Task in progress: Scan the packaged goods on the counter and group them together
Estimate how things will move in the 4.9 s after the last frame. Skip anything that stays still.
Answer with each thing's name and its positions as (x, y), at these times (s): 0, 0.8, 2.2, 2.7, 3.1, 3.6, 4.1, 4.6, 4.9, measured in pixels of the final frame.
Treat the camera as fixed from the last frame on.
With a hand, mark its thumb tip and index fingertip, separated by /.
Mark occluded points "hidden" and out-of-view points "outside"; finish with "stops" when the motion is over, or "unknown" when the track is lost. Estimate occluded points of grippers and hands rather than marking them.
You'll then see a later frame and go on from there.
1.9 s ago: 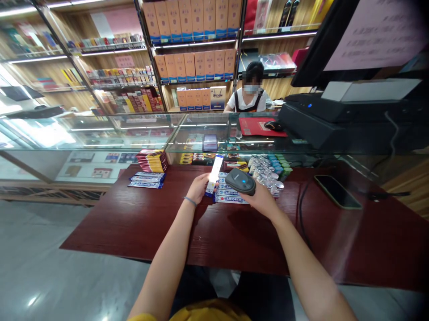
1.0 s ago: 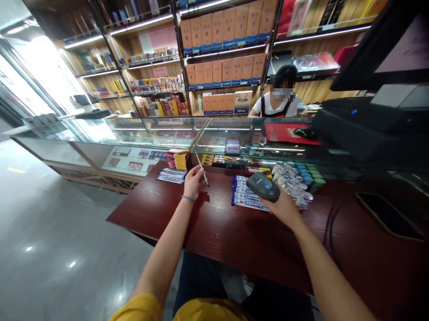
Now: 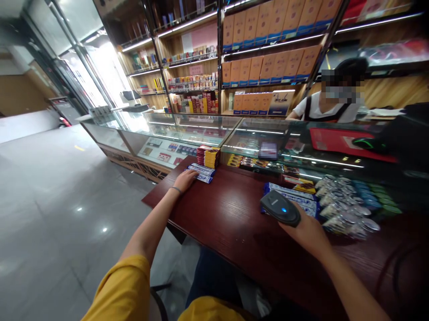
dark gray barcode scanner: (280, 209) (287, 205) hidden (302, 203) (303, 202) (291, 201) (285, 202) stops
blue and white stick packet: hidden hidden (291, 179) (261, 182) (259, 180) (226, 165) (201, 180) stops
left hand: (195, 178)/(200, 175) (204, 178)/(208, 172) (283, 185)/(284, 178) (264, 180)/(263, 182) (262, 179)/(261, 180) (230, 170)/(226, 164) (196, 183)/(201, 180) (192, 180)/(199, 177) (192, 180)/(199, 177)

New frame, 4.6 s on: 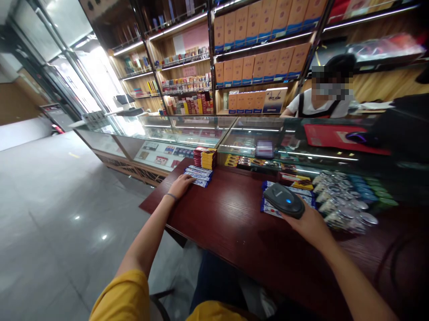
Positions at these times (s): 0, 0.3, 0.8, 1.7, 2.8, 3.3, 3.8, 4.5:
dark gray barcode scanner: (284, 201) (285, 201) (304, 196) (343, 194) (345, 194) (319, 199) (313, 200) (296, 201)
blue and white stick packet: hidden hidden hidden (297, 219) (296, 214) (269, 182) (241, 174) (207, 165)
left hand: (190, 183)/(197, 180) (190, 182)/(196, 179) (222, 179)/(226, 173) (290, 215)/(292, 209) (289, 215)/(289, 211) (267, 181)/(274, 186) unknown
right hand: (279, 210)/(283, 196) (280, 210)/(284, 196) (296, 207)/(300, 193) (328, 202)/(332, 192) (328, 201)/(332, 194) (311, 209)/(318, 192) (308, 210)/(312, 193) (291, 210)/(294, 193)

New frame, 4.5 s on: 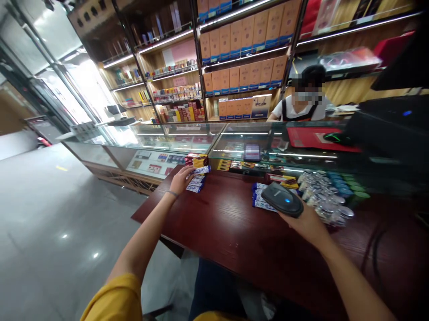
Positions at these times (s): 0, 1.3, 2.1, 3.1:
dark gray barcode scanner: (282, 200) (286, 198) (327, 191) (318, 191)
blue and white stick packet: hidden hidden (282, 199) (251, 177)
left hand: (195, 175)/(197, 169) (195, 177)/(199, 173) (273, 201)/(277, 194) (249, 179)/(250, 178)
right hand: (278, 210)/(280, 193) (281, 207)/(284, 193) (314, 198)/(318, 189) (305, 200)/(310, 188)

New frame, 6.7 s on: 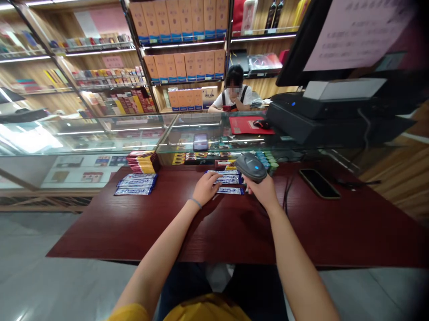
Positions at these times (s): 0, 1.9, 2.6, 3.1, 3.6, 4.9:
dark gray barcode scanner: (251, 168) (233, 179) (233, 179) (230, 181) (228, 183) (252, 168)
blue and white stick packet: (229, 191) (198, 173) (138, 180) (131, 190) (130, 191) hidden
left hand: (221, 183)/(224, 177) (197, 169)/(202, 171) (142, 184)/(142, 176) (130, 194)/(136, 187) (131, 195)/(137, 187) (222, 185)/(224, 179)
right hand: (242, 175)/(246, 174) (231, 189)/(231, 173) (228, 189)/(232, 179) unknown

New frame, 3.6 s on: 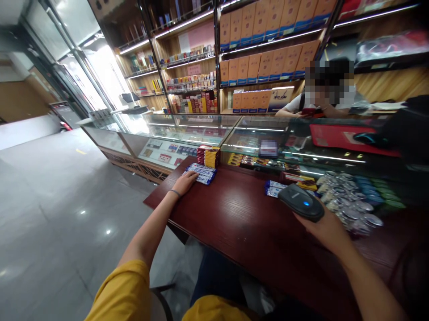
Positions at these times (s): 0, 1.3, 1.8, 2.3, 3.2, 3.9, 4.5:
dark gray barcode scanner: (301, 202) (352, 196) (333, 197) (316, 199) (292, 206) (294, 206) hidden
blue and white stick packet: hidden (300, 193) (293, 186) (247, 185) (238, 177) (202, 172) (202, 174)
left hand: (195, 180)/(200, 175) (289, 201)/(293, 195) (278, 188)/(281, 184) (247, 183)/(249, 181) (238, 175)/(238, 174) (194, 174)/(197, 169) (191, 176)/(199, 173)
right hand: (295, 212)/(300, 198) (333, 201)/(338, 196) unknown

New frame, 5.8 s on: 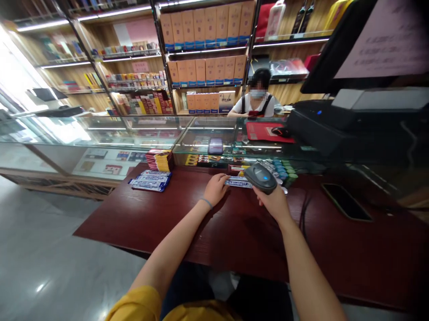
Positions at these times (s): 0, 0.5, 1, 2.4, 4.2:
dark gray barcode scanner: (261, 178) (262, 177) hidden (244, 187) (246, 185)
blue and white stick packet: (237, 179) (237, 179) (227, 171) (177, 165) (151, 185)
left hand: (227, 185)/(231, 177) (229, 184)/(235, 178) (218, 178)/(222, 175) (181, 169)/(180, 167) (151, 189)/(156, 181)

